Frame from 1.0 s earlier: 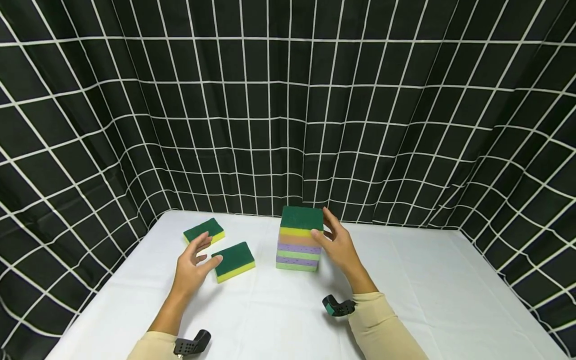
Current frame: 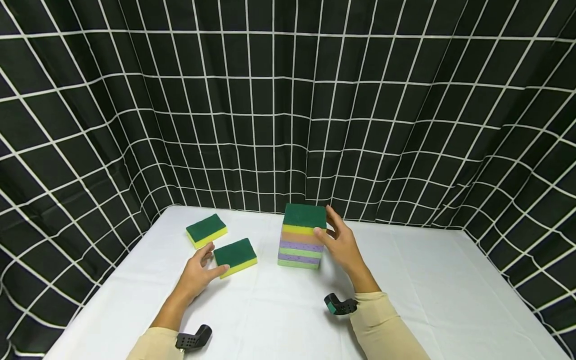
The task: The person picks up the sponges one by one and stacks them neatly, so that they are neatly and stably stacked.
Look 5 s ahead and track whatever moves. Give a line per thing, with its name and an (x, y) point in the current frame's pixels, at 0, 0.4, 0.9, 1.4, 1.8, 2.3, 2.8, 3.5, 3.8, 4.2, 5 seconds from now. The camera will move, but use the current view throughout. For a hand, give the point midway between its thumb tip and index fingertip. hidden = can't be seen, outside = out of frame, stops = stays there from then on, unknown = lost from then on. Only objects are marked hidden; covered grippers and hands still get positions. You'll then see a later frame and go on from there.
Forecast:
green and yellow sponge: (236, 257) (236, 256) (235, 256) (231, 238) (231, 224) (242, 206) (257, 198) (281, 197) (291, 198) (301, 202) (304, 207)
left hand: (225, 254) (226, 259) (226, 256) (220, 242) (220, 229) (229, 210) (245, 201) (269, 197) (279, 197) (289, 199) (294, 203)

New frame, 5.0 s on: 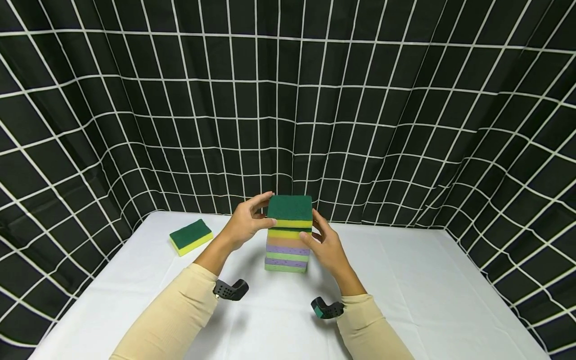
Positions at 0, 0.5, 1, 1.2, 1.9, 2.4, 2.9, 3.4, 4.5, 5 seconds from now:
left hand: (280, 207) (280, 209) (282, 208) (282, 207) (282, 207) (269, 198) (227, 187) (196, 195) (183, 221) (185, 233)
right hand: (312, 221) (311, 221) (318, 220) (319, 215) (313, 204) stops

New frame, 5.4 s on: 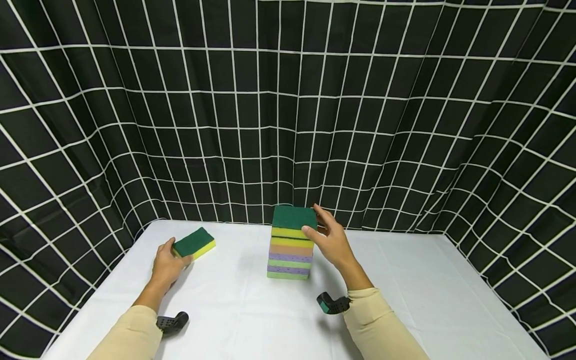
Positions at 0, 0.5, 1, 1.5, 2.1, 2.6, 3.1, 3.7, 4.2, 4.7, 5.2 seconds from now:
green and yellow sponge: (194, 245) (193, 248) (185, 249) (186, 243) (198, 227) (212, 220) (226, 217) (248, 206) (271, 200) (283, 203) (290, 208)
left hand: (186, 248) (185, 249) (176, 250) (178, 242) (189, 227) (201, 222) (216, 218) (238, 207) (261, 198) (273, 198) (280, 201)

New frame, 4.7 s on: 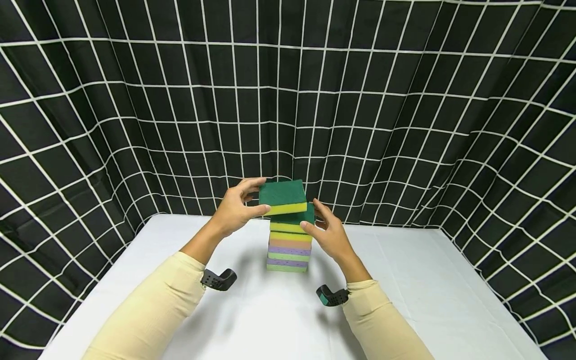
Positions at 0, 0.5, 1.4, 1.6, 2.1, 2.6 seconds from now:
green and yellow sponge: (283, 198) (290, 202) (293, 205) stops
left hand: (273, 193) (280, 195) (285, 198) stops

